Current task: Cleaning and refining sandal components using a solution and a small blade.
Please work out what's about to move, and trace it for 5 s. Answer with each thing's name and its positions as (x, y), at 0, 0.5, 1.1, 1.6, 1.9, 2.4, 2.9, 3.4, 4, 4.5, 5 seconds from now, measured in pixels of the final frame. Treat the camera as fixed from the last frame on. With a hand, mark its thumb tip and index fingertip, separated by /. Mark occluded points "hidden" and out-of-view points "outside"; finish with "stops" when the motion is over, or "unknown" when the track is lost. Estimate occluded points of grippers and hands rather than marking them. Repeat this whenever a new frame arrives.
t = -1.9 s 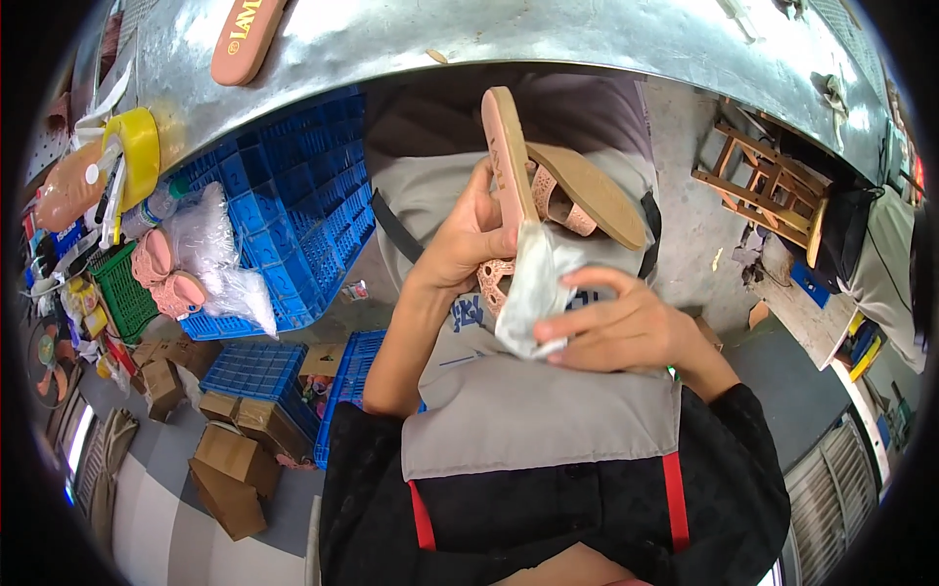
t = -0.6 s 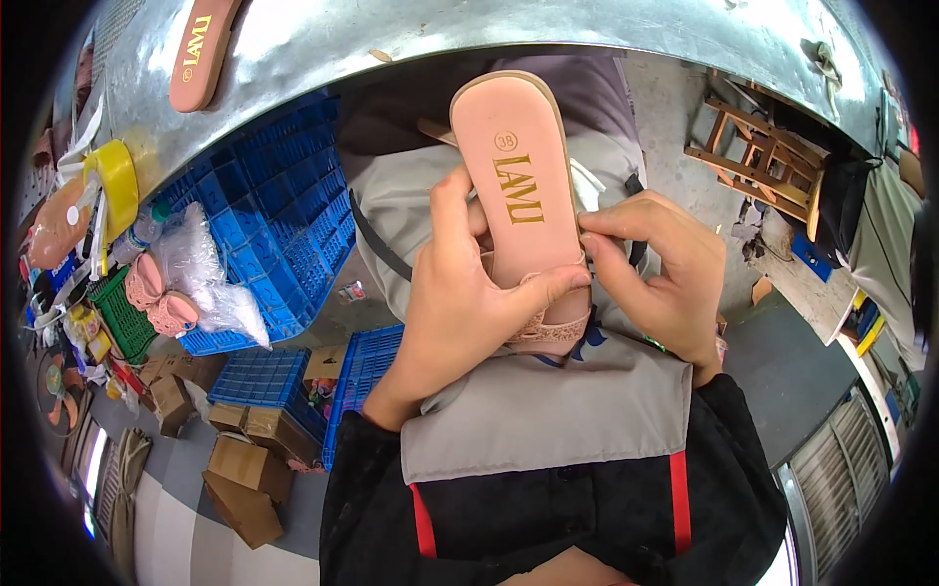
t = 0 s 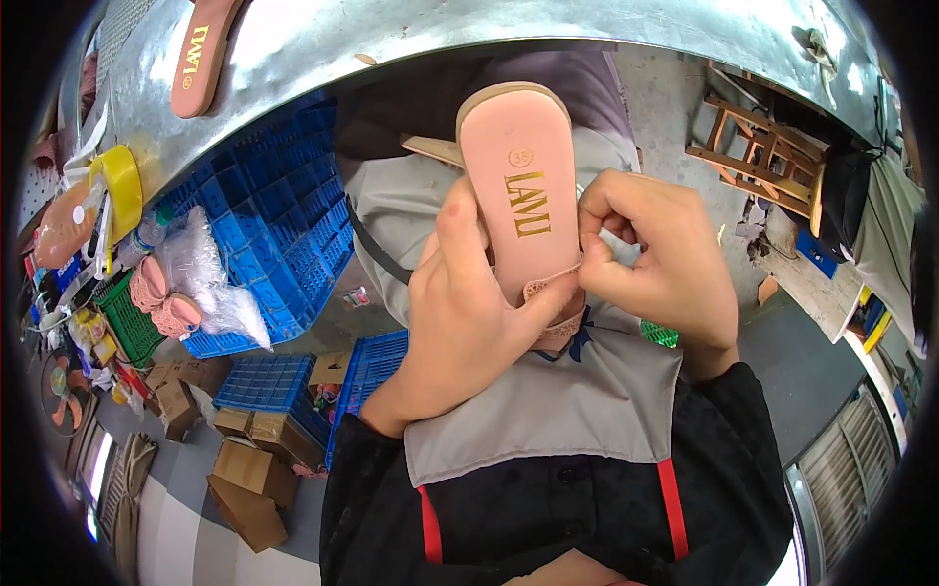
pink slide sandal: (528, 217) (533, 212) (547, 189) (581, 205) (588, 211) (596, 200) (684, 201) (633, 198) (626, 206) (619, 194) (673, 221)
pink slide sandal: (434, 149) (434, 149) (434, 149) (434, 149) (434, 149) (434, 149) (434, 149) (566, 98) (520, 121) (548, 121) (594, 115)
stained white cloth: (573, 183) (573, 183) (653, 171) (684, 170) (764, 50) outside stops
left hand: (566, 274)/(483, 173) (567, 271)/(494, 162) (536, 183)/(516, 127) (514, 149)/(547, 133) (566, 186)/(563, 134) (585, 180)/(527, 80) (567, 258)/(562, 174) (567, 251)/(538, 174) (548, 235)/(531, 187) (567, 243)/(554, 177) (604, 243)/(595, 203)
right hand: (593, 246)/(606, 230) (630, 224)/(631, 215) (719, 194)/(719, 140) (748, 197)/(742, 158) (858, 131)/(848, 72) (679, 125)/(688, 54) (749, 177)/(737, 138) (731, 221)/(721, 155) (648, 202)/(597, 158) (599, 196)/(620, 149) (702, 247)/(668, 184)

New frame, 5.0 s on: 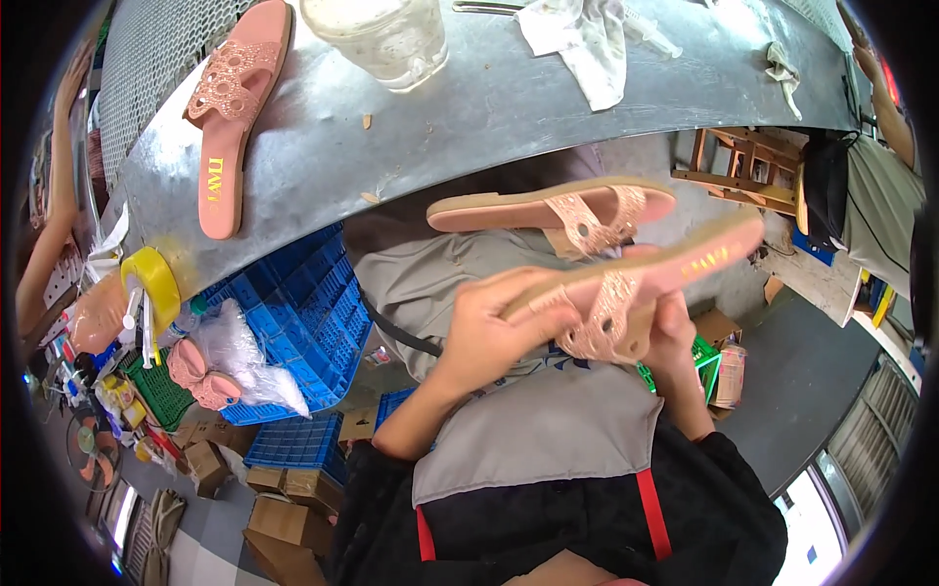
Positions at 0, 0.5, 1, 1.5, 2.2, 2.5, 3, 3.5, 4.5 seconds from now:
pink slide sandal: (638, 286) (748, 344) (665, 237) (644, 212) (645, 200) (646, 204) (641, 205) (649, 200) (660, 221)
pink slide sandal: (558, 212) (720, 271) (582, 195) (602, 159) (585, 141) hidden hidden hidden (614, 151)
left hand: (576, 320)/(568, 284) (710, 344)/(721, 313) (623, 263)/(622, 228) (562, 196)/(585, 183) (558, 184)/(600, 183) (565, 179)/(610, 179) (572, 183)/(608, 179) (564, 177)/(597, 177) (567, 194)/(593, 180)
right hand: (665, 304)/(638, 243) (734, 353)/(714, 328) (668, 257)/(637, 218) (601, 227)/(609, 187) (598, 207)/(595, 177) (598, 211)/(597, 187) (599, 206)/(602, 198) (591, 199)/(589, 187) (649, 224)/(642, 182)

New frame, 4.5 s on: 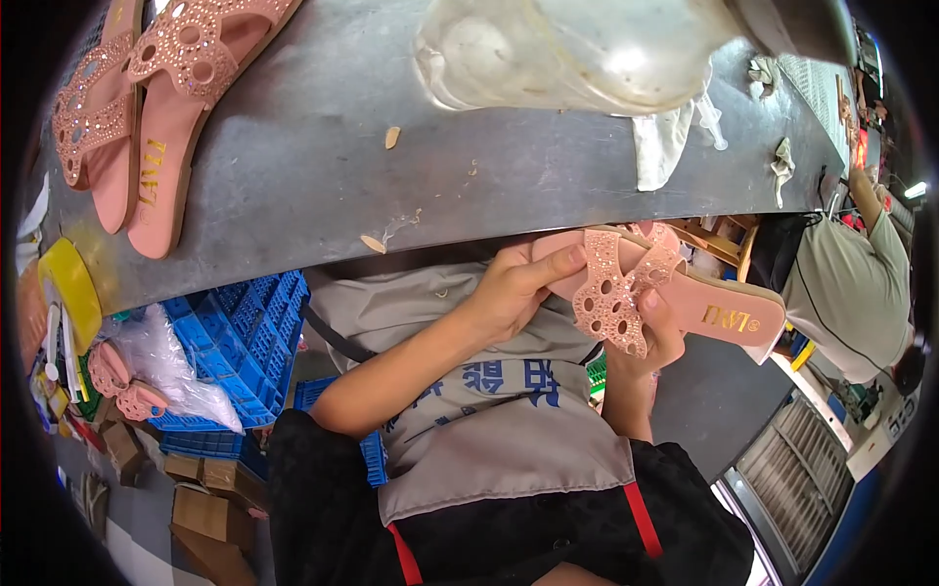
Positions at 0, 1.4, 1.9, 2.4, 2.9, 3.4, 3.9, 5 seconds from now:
pink slide sandal: (657, 293) (629, 317) (577, 355) (531, 375) (519, 389) (522, 365) (671, 281) (572, 317)
pink slide sandal: (653, 234) (598, 241) (564, 273) (558, 283) (555, 299) (566, 283) (556, 302) (475, 297)
left hand: (575, 248)/(594, 232) (578, 315)/(584, 279) (513, 356)/(516, 323) (473, 371)/(479, 344) (490, 390)/(486, 366) (491, 334)/(515, 313) (535, 321)/(555, 281) (518, 306)/(513, 269)
right hand: (649, 296)/(644, 248) (644, 326)/(611, 267) (631, 374)/(610, 311) (595, 367)/(600, 347) (567, 385)/(568, 374) (568, 366)/(565, 352) (592, 381)/(597, 353) (575, 354)/(586, 286)

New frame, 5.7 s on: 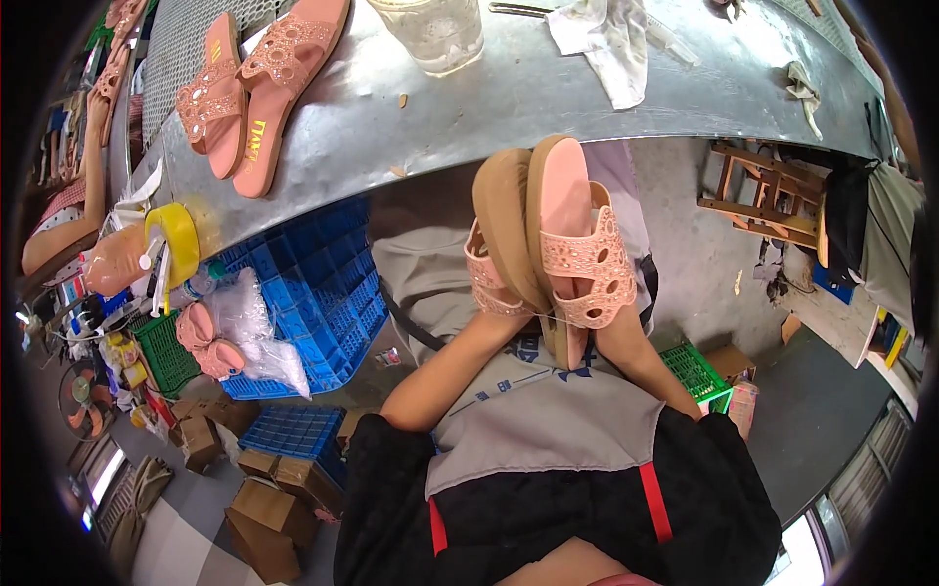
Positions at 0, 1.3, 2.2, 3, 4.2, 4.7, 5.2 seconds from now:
pink slide sandal: (577, 252) (618, 314) (613, 244) (589, 226) (582, 221) (585, 231) (582, 250)
pink slide sandal: (506, 242) (605, 266) (582, 179) hidden hidden hidden (573, 180)
left hand: (564, 267)/(552, 221) (538, 366)/(552, 287) (630, 286)/(629, 203) (578, 276)/(581, 203) (572, 267)/(577, 219) (562, 266)/(578, 226) (568, 276)/(595, 254)
right hand: (568, 294)/(571, 245) (682, 311)/(665, 291) (634, 236)/(632, 210) (612, 198)/(621, 176) (607, 195)/(618, 177) (611, 198)/(628, 178) (630, 235)/(640, 209)

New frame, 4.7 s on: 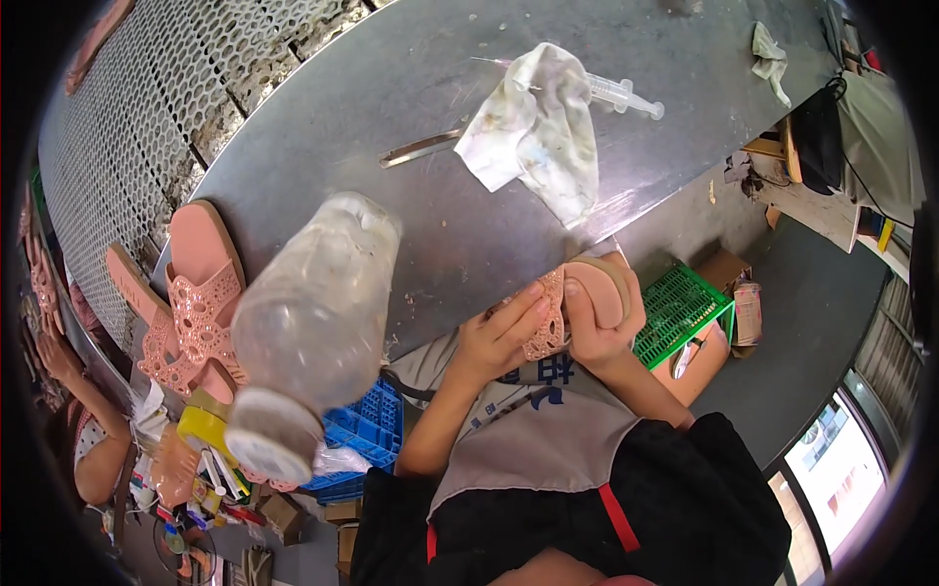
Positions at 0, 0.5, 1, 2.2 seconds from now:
pink slide sandal: (555, 311) (556, 320) (552, 381) (563, 347)
pink slide sandal: hidden (529, 262) (529, 262) (563, 303)
left hand: (542, 326)/(546, 305) (549, 339)/(569, 320) (559, 398)/(577, 393) (501, 325)/(500, 311)
right hand: (572, 281)/(584, 257) (598, 295)/(602, 262) (608, 363)/(600, 347) (628, 321)/(614, 299)

